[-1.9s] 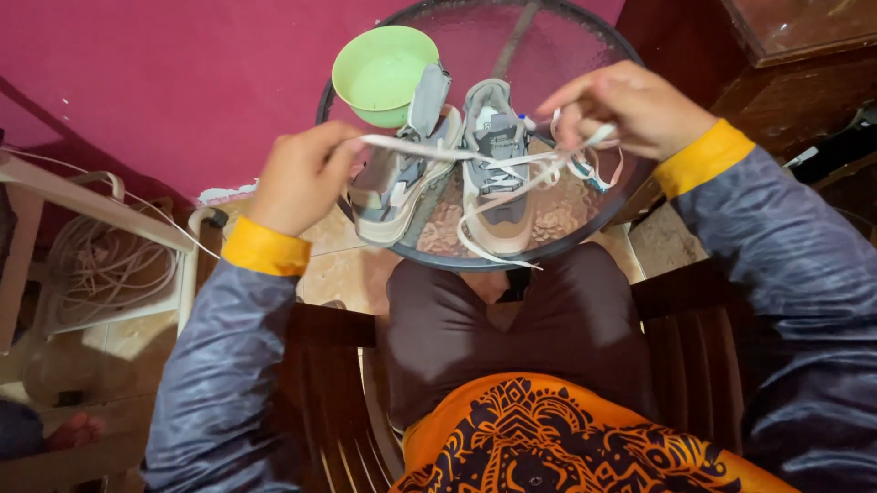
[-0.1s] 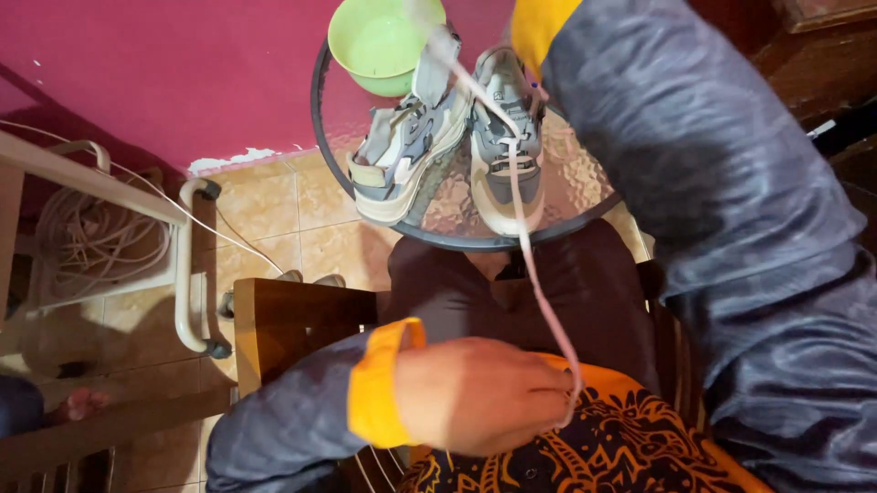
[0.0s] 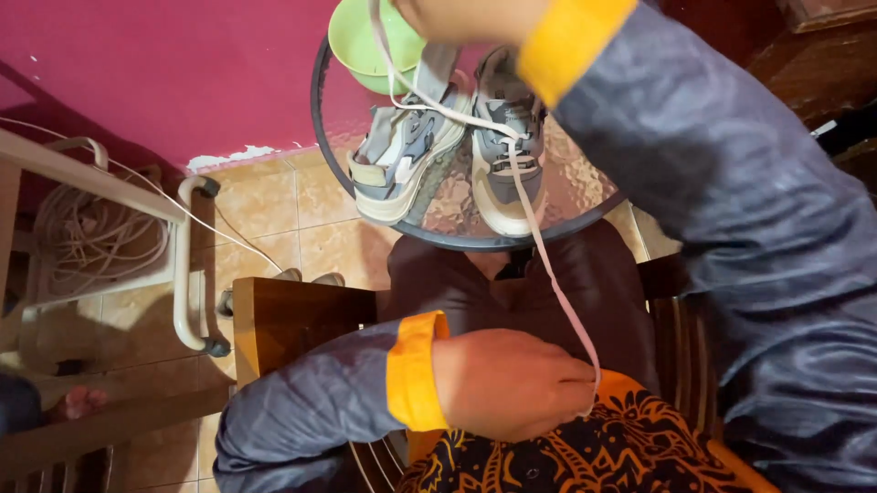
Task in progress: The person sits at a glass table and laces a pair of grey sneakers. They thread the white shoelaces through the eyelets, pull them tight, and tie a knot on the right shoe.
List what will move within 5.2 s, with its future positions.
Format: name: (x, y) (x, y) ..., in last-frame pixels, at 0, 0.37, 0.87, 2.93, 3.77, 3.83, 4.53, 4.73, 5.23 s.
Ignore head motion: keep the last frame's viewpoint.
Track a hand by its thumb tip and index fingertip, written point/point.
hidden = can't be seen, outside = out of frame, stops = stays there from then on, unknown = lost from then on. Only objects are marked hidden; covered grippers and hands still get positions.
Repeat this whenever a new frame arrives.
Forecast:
white shoelace: (514, 153) (517, 151) (526, 162) (529, 150) (532, 166) (531, 166) (516, 167) stops
left hand: (577, 418)/(574, 402) (585, 387)/(581, 374) (493, 166)/(505, 124) (467, 142)/(461, 140) (520, 128)/(519, 124) (522, 130)/(516, 129) (522, 138)/(526, 124) stops
right hand: (414, 15)/(385, 13) (582, 210)/(527, 232) (667, 210)/(649, 224) outside (553, 150)/(548, 144) (551, 150)/(549, 144) (534, 157)/(533, 165) (531, 155)/(538, 166) (532, 148)/(542, 159)

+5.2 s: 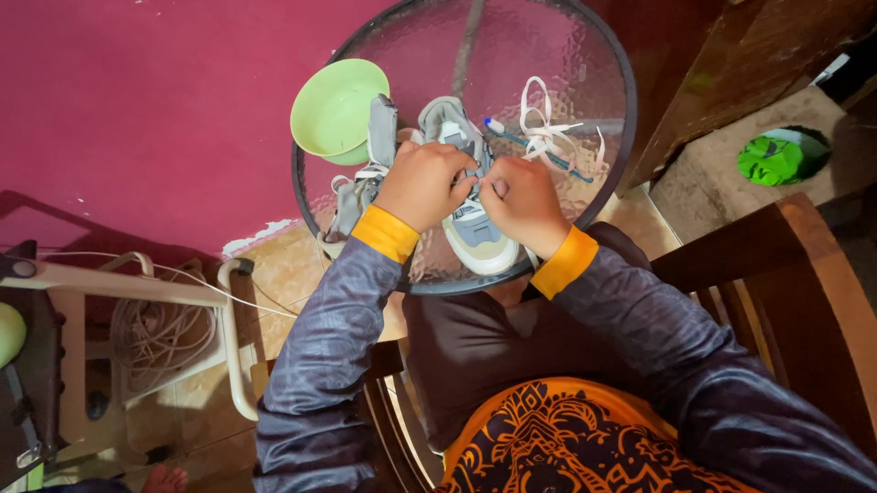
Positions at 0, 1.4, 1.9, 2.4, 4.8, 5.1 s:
grey sneaker: (470, 188) (479, 196) (474, 198) (473, 197) (437, 192) (415, 197)
white shoelace: (474, 205) (490, 207) (489, 204) (503, 200) (492, 155) (474, 168)
left hand: (469, 181)/(473, 168) (471, 168)/(470, 178) (480, 165)/(476, 172) (467, 193)/(466, 163) (452, 174)/(440, 172) (404, 187)/(405, 172)
right hand: (485, 186)/(497, 194) (481, 178)/(476, 172) (486, 176)/(482, 167) (479, 152)/(472, 146) outside (502, 57)/(489, 58)

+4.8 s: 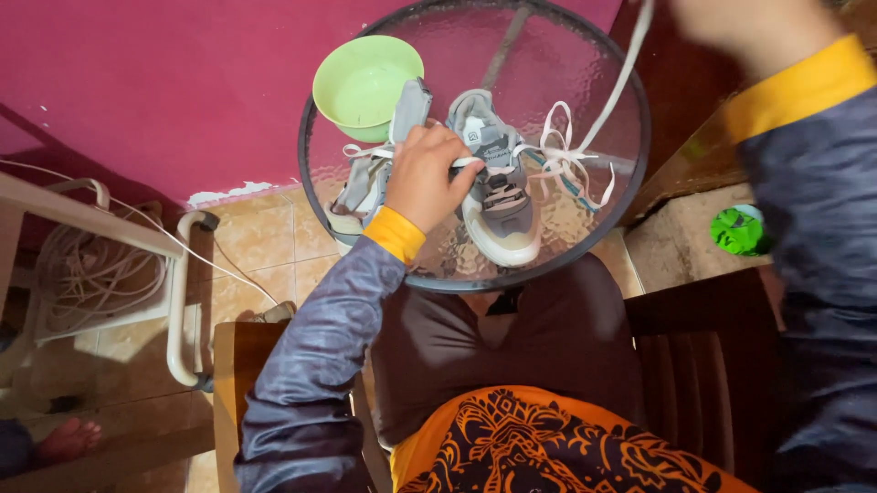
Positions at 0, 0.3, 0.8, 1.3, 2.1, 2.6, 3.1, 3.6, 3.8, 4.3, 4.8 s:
white shoelace: (521, 162) (500, 170) (407, 202) (461, 266) (484, 211) (487, 207) (486, 214) (489, 250) (489, 253) (491, 239) (490, 230)
left hand: (477, 170)/(467, 166) (431, 171)/(437, 157) (283, 156)/(279, 139) (253, 211)/(247, 181) (488, 278)/(525, 265) (561, 308)/(584, 287) (483, 234)/(479, 203) (486, 213)/(482, 186) (480, 202)/(472, 169) (474, 195)/(473, 168) (465, 172)/(468, 165)
right hand: (605, 17)/(595, 19) (548, 72)/(534, 69) (442, 230)/(426, 226) (487, 267)/(480, 261) (522, 225)/(512, 248) (553, 180)/(541, 189) (483, 156)/(478, 157) (494, 185)/(494, 184) (491, 184)/(490, 183) (485, 185)/(484, 186) (487, 174)/(484, 172)

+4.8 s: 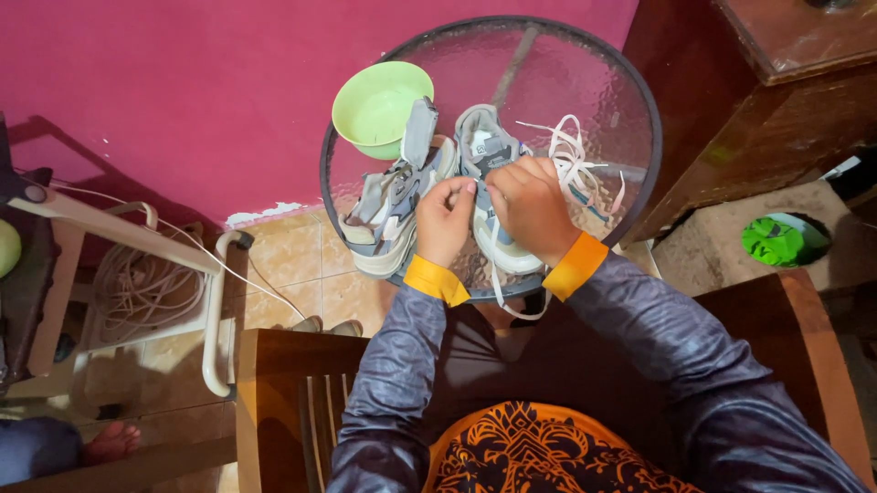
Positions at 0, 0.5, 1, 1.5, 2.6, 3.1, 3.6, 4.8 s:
grey sneaker: (493, 186) (496, 188) (498, 186) (494, 185) (501, 186) (498, 187) (482, 199) (479, 199)
white shoelace: (495, 240) (497, 215) (472, 195) (459, 184) (508, 181) (504, 181) (489, 196) (488, 192)
left hand: (470, 184)/(473, 178) (415, 140)/(423, 147) unknown
right hand: (490, 185)/(487, 184) (503, 171)/(493, 165) (517, 180)/(506, 174) (524, 182)/(518, 173) (543, 161)/(532, 159) (532, 156)/(528, 160) (526, 192)/(516, 182) (523, 181)/(510, 173)

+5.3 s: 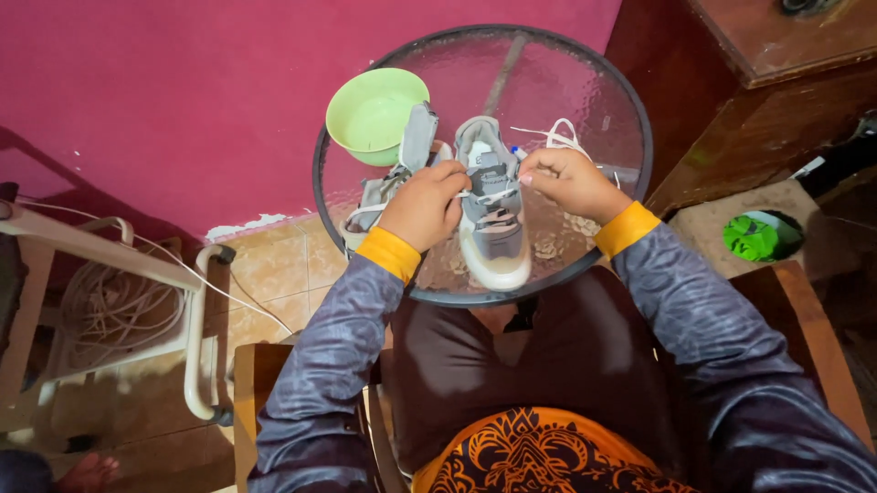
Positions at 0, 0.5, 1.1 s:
left hand: (461, 200)/(470, 187) (502, 226)/(482, 172) (461, 190)/(462, 189)

